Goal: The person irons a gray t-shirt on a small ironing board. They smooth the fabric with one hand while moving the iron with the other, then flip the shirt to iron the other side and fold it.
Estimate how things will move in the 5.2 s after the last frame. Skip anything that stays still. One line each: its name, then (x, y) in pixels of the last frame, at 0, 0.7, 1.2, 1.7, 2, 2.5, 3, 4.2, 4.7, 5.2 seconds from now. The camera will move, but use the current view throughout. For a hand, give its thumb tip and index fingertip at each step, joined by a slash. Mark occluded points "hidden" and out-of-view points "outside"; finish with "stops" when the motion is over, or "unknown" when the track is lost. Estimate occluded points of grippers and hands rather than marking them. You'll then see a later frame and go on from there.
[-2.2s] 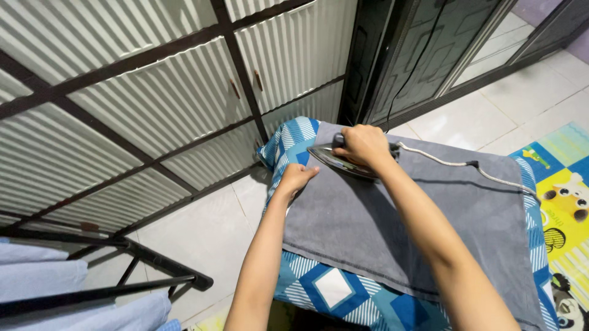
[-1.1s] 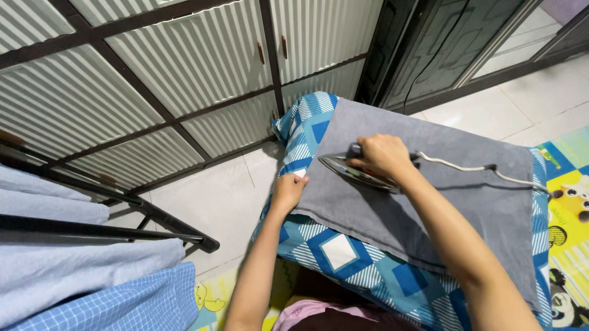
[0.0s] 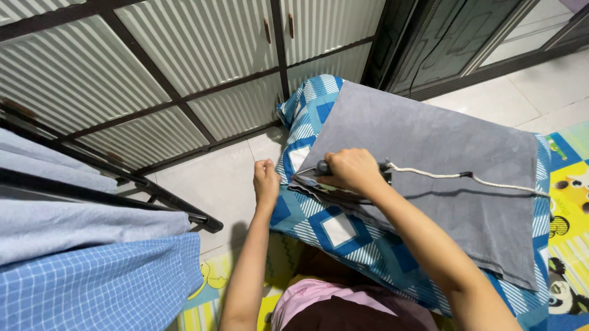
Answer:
corded clothes iron: (337, 182) (325, 199) (356, 175) (345, 176) (342, 169) (456, 179) (465, 199) (493, 212) (471, 182) (491, 235)
left hand: (270, 160)/(273, 166) (265, 165)/(266, 168) (288, 178)/(286, 186) (291, 181)/(286, 187) (289, 181)/(284, 187) (292, 184)/(285, 185) (376, 178)/(373, 157) (328, 141)/(315, 147) (318, 138)/(308, 143) (320, 137)/(309, 141)
right hand: (321, 180)/(338, 168) (309, 198)/(328, 185) (337, 167)/(359, 159) (330, 177)/(347, 163) (323, 166)/(343, 155) (441, 167)/(464, 161) (451, 197)/(475, 188) (490, 194)/(517, 195) (468, 160)/(491, 160) (474, 229)/(503, 225)

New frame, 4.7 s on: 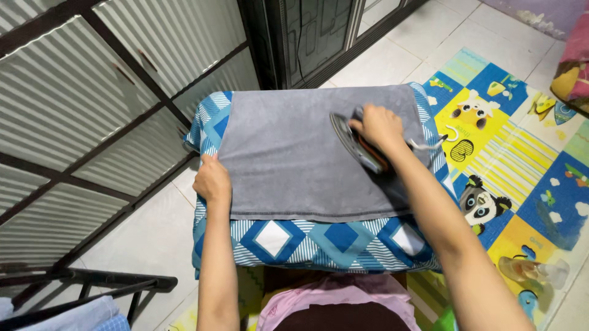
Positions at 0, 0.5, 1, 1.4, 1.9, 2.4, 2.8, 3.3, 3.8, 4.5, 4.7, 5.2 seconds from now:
corded clothes iron: (360, 141) (386, 182) (365, 182) (326, 204) (358, 207) (342, 210) (336, 199) (373, 154) (332, 144) (342, 171) (352, 176) (294, 181)
left hand: (216, 155)/(208, 164) (216, 153)/(209, 161) (219, 169)/(210, 180) (215, 162)/(205, 173) (215, 157)/(205, 168) (212, 157)/(205, 171) (216, 164)/(210, 177) (209, 173)/(205, 187) (224, 123)/(223, 141) (226, 130)/(224, 146) (227, 170)/(218, 184) (214, 166)/(211, 175)
right hand: (348, 123)/(367, 116) (371, 182)/(392, 169) (355, 188)/(367, 169) (315, 210)/(322, 191) (347, 214)/(361, 195) (329, 214)/(342, 200) (328, 206)/(337, 187) (358, 152)/(375, 138) (319, 143)/(330, 127) (329, 170)/(344, 155) (338, 177)/(357, 162) (281, 181)/(292, 166)

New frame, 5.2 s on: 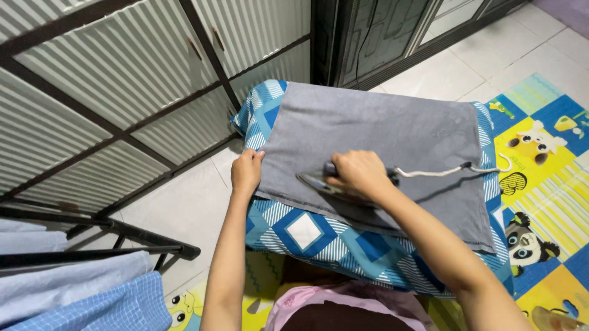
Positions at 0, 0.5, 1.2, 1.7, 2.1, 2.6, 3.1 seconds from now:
corded clothes iron: (341, 183) (387, 198) (478, 226) (475, 252) (474, 247) (487, 209) (473, 136)
left hand: (262, 153)/(256, 161) (266, 159)/(254, 160) (416, 232)/(401, 191) (395, 218)/(392, 188) (396, 218)/(392, 188) (408, 196)/(401, 165) (410, 192)/(395, 160)
right hand: (328, 180)/(341, 168) (373, 195)/(391, 185) (468, 221)/(494, 214) (471, 258)/(487, 240) (469, 254)/(490, 242) (482, 199)/(506, 197) (477, 114)/(498, 115)

